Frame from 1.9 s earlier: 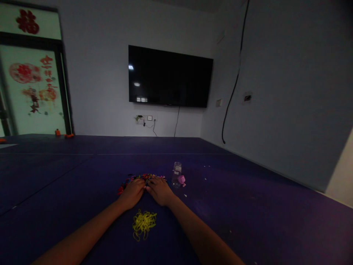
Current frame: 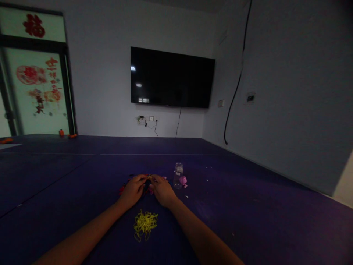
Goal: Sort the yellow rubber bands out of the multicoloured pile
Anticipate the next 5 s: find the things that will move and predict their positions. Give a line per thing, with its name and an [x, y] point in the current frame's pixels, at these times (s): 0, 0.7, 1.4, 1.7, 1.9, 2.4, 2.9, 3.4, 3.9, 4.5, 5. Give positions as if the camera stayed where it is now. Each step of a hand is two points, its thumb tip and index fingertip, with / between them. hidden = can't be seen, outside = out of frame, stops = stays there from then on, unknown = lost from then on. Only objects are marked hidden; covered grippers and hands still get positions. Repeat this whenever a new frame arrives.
yellow rubber band: [148, 177] [142, 182] [144, 216] hidden hidden hidden hidden hidden hidden hidden hidden
left hand: [142, 185]/[150, 181] [143, 182]/[145, 186] [144, 220]/[146, 219] [153, 183]/[149, 194] [155, 194]/[159, 196] [153, 191]/[156, 187] [148, 183]/[151, 182] [152, 191]/[145, 211] [152, 192]/[150, 212] [148, 196]/[156, 193] [148, 194]/[153, 191]
right hand: [150, 187]/[148, 181] [150, 184]/[148, 183] [162, 173]/[160, 181] [163, 173]/[160, 181] [163, 174]/[162, 184] [162, 173]/[155, 178] [162, 173]/[158, 181] [159, 175]/[159, 185] [157, 177]/[159, 185] [158, 176]/[157, 184] [156, 178]/[156, 185]

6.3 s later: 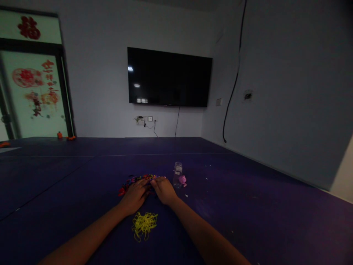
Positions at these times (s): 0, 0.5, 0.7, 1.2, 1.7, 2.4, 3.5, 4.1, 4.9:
left hand: [148, 194]/[153, 187] [148, 188]/[151, 193] [149, 185]/[148, 200] [144, 180]/[146, 191] [147, 185]/[145, 193] [147, 190]/[148, 192] [146, 191]/[152, 189] [148, 193]/[141, 208] [145, 192]/[146, 194]
right hand: [152, 181]/[152, 187] [160, 174]/[155, 182] [160, 174]/[157, 183] [157, 177]/[158, 184] [156, 178]/[158, 184] [156, 178]/[158, 184] [154, 179]/[151, 185] [158, 176]/[159, 186] [153, 183]/[161, 183]

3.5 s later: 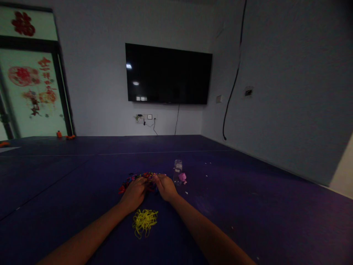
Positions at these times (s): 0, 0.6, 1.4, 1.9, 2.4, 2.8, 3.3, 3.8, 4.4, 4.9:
left hand: [146, 189]/[153, 187] [148, 191]/[142, 206] [145, 190]/[146, 192] [145, 190]/[147, 191] unknown
right hand: [154, 176]/[151, 183] [159, 174]/[159, 184] [153, 181]/[161, 181] [148, 187]/[147, 186] [159, 180]/[154, 176] [162, 185]/[157, 182] [161, 184]/[158, 181] [160, 184]/[157, 181] [160, 182]/[159, 179] [160, 180]/[155, 178]

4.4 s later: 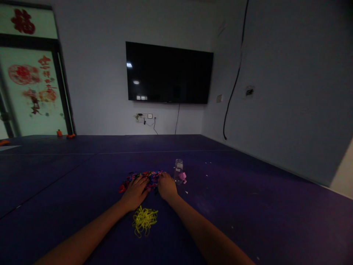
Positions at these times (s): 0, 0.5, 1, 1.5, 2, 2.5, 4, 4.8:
left hand: [149, 190]/[150, 182] [148, 188]/[150, 181] [147, 189]/[153, 181] [147, 189]/[155, 180] [148, 189]/[156, 180] [148, 191]/[157, 183] [148, 185]/[149, 186] [149, 190]/[147, 195]
right hand: [160, 182]/[158, 179] [160, 179]/[155, 177] [158, 179]/[155, 180] [159, 176]/[155, 176] [161, 178]/[155, 178] [157, 178]/[152, 177] [152, 187]/[145, 187] [166, 179]/[161, 172]

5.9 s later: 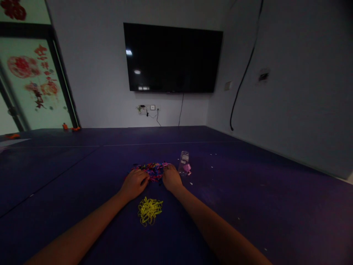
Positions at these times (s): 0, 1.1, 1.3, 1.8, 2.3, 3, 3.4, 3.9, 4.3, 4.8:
left hand: [148, 178]/[149, 181] [147, 179]/[153, 175] [149, 179]/[155, 174] [150, 180]/[154, 175] [150, 180]/[154, 174] [151, 179]/[149, 171] [153, 176]/[152, 166] stops
right hand: [164, 174]/[163, 171] [155, 177]/[152, 175] [154, 178]/[153, 180] [158, 173]/[160, 172] [155, 176]/[154, 175] [153, 177]/[153, 172] [152, 178]/[152, 168] [155, 176]/[153, 169] [155, 175]/[157, 177] [157, 173]/[158, 172]

